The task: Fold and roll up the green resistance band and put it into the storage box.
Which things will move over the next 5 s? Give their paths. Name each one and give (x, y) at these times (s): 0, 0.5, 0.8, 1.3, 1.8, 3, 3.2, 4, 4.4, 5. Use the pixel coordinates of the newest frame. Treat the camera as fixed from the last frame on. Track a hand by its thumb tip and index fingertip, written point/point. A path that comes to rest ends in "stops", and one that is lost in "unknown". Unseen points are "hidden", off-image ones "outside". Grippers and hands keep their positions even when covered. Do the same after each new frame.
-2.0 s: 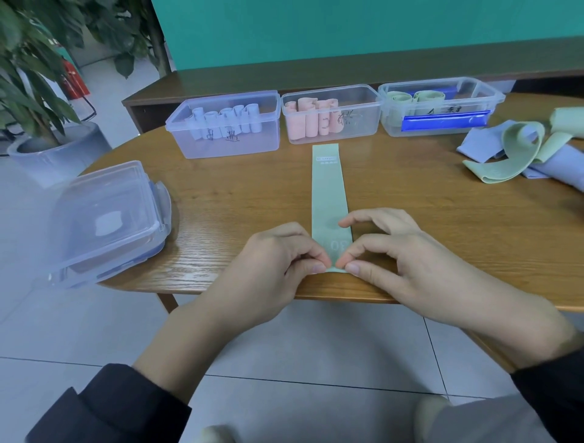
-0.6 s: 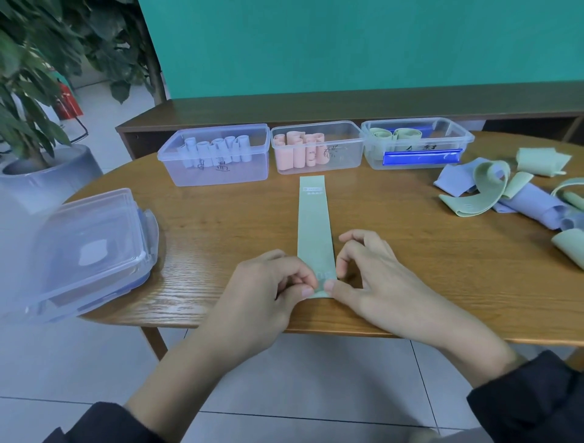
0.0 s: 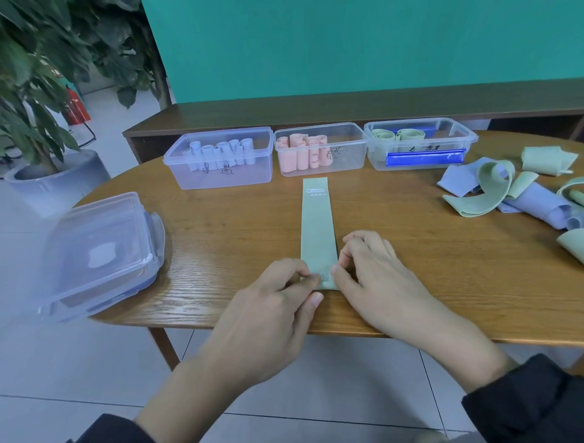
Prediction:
green resistance band: (318, 233) (317, 230) (317, 229) (317, 227) (316, 221) (316, 208) (317, 204) stops
left hand: (317, 292)/(317, 278) (313, 291)/(312, 274) (317, 289)/(307, 257) (316, 289)/(315, 263) (320, 275)/(317, 239) (316, 243)/(320, 221) (314, 239)/(322, 218) (312, 230)/(314, 207) (310, 226)/(314, 199) (310, 218)/(317, 208)
right hand: (332, 261)/(340, 265) (335, 281)/(330, 280) (338, 286)/(326, 266) (331, 281)/(323, 249) (333, 277)/(321, 247) (327, 249)/(322, 219) (326, 245)/(319, 215) (329, 235)/(323, 206) (327, 230)/(323, 202) (338, 220)/(321, 201)

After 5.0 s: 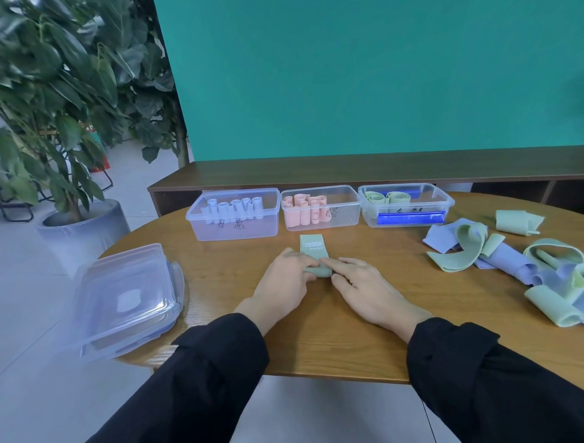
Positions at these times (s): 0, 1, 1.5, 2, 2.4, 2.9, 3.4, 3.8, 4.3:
green resistance band: (316, 257) (305, 293) (304, 281) (308, 275) (312, 273) (313, 269) (317, 263) (317, 254) (310, 255)
left hand: (312, 270)/(318, 261) (287, 320)/(302, 305) (301, 302)/(306, 295) (314, 294)/(304, 277) (310, 275)/(300, 251) (311, 263)/(286, 237) (309, 239)/(283, 218) (308, 231)/(284, 215) (312, 245)/(315, 247)
right hand: (336, 272)/(321, 255) (303, 268)/(298, 263) (303, 260)/(303, 246) (305, 258)/(306, 242) (307, 260)/(306, 247) (307, 258)/(305, 254) (319, 231)/(306, 249) (313, 264)/(305, 253) (319, 255)/(308, 248)

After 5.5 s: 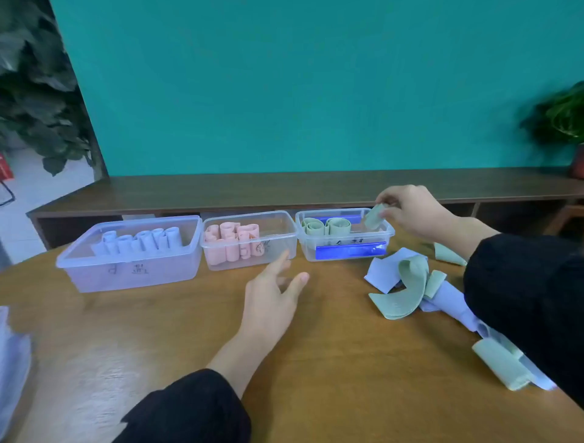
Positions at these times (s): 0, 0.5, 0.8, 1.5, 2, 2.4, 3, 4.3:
green resistance band: (374, 216) (362, 224) stops
green resistance band: (412, 288) (412, 288) (412, 288) (412, 288) (415, 281) (392, 325) (243, 416) outside
left hand: (306, 269)/(288, 242) (320, 274)/(302, 247) (326, 282)/(302, 242) (319, 281)/(299, 249) (324, 339)/(304, 290) (293, 375)/(279, 334) (201, 376)/(203, 356) (179, 360)/(187, 345)
right hand: (386, 209)/(380, 206) (365, 217)/(358, 212) (367, 219)/(358, 211) (375, 211)/(374, 210) (373, 310)/(390, 314) (323, 326)/(330, 350) (241, 364)/(219, 367) (205, 376)/(211, 356)

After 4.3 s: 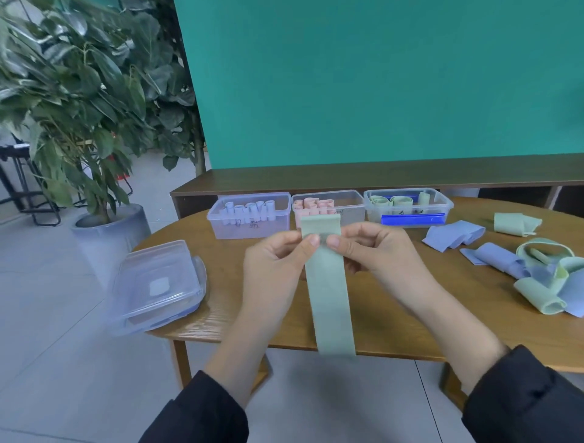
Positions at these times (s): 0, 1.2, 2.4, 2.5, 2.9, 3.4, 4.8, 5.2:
green resistance band: (328, 286) (330, 288) (320, 285) stops
left hand: (314, 238)/(316, 234) (326, 282)/(300, 243) (321, 328)/(317, 319) (322, 339)/(317, 327) (319, 343)/(315, 334) (317, 331)/(308, 334) (313, 323)/(315, 323) (307, 317)/(317, 322)
right hand: (331, 240)/(329, 239) (328, 225)/(328, 224) (333, 338)/(334, 329) (331, 344)/(335, 333) (332, 341)/(334, 340) (331, 334)/(340, 341) (330, 329)/(332, 332) (330, 319)/(334, 315)

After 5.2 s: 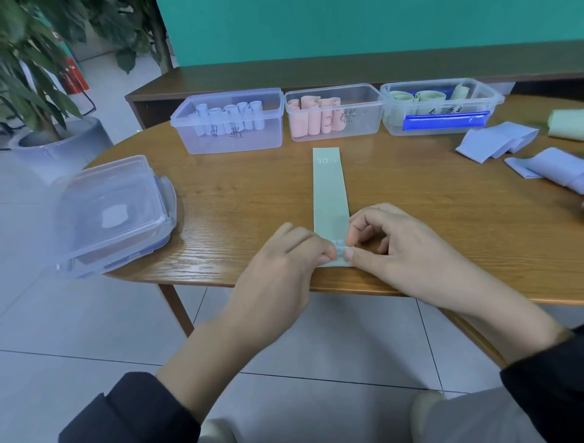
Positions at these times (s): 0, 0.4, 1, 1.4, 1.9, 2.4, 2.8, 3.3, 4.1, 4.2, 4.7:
green resistance band: (330, 206) (331, 206) (331, 202) (329, 198) (329, 195) (328, 191) (330, 185) (331, 179) (330, 173) (330, 171) (329, 164)
left hand: (311, 250)/(325, 255) (326, 260)/(326, 249) (347, 264)/(325, 243) (353, 257)/(324, 215) (348, 260)/(328, 237) (354, 250)/(327, 228) (354, 233)/(331, 202) (364, 233)/(330, 200) (358, 212)/(333, 185) (356, 206)/(332, 181) (349, 183)/(324, 165)
right hand: (342, 252)/(348, 247) (346, 244)/(347, 244) (351, 258)/(338, 249) (353, 256)/(335, 228) (344, 246)/(333, 217) (344, 243)/(334, 208) (346, 235)/(333, 202) (340, 221)/(332, 187) (338, 208)/(335, 175) (340, 206)/(337, 170) (338, 196)/(333, 164)

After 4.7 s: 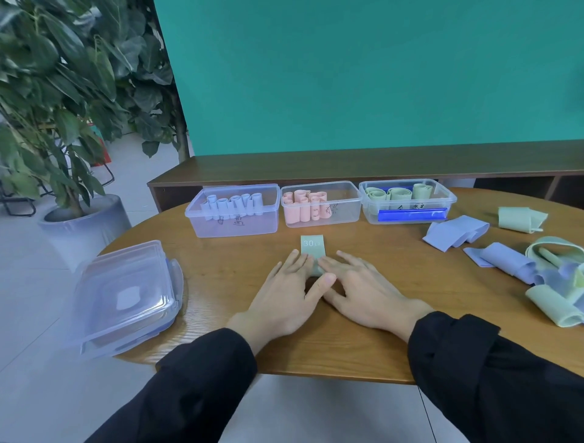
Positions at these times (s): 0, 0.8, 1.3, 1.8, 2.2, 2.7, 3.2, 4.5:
green resistance band: (314, 255) (311, 245) (314, 248) (314, 240) (313, 239) (313, 243) (315, 240) (313, 231)
left hand: (329, 275)/(311, 254) (332, 268)/(315, 255) (330, 241)/(306, 228) (327, 229)/(301, 220) (332, 228)/(302, 222) (330, 233)/(306, 218) (326, 255)/(315, 231) (330, 250)/(310, 215)
right hand: (322, 283)/(318, 254) (320, 276)/(313, 248) (315, 261)/(312, 231) (311, 249)/(307, 229) (309, 251)/(308, 217) (319, 245)/(311, 233) (320, 239)/(313, 227) (317, 235)/(308, 222)

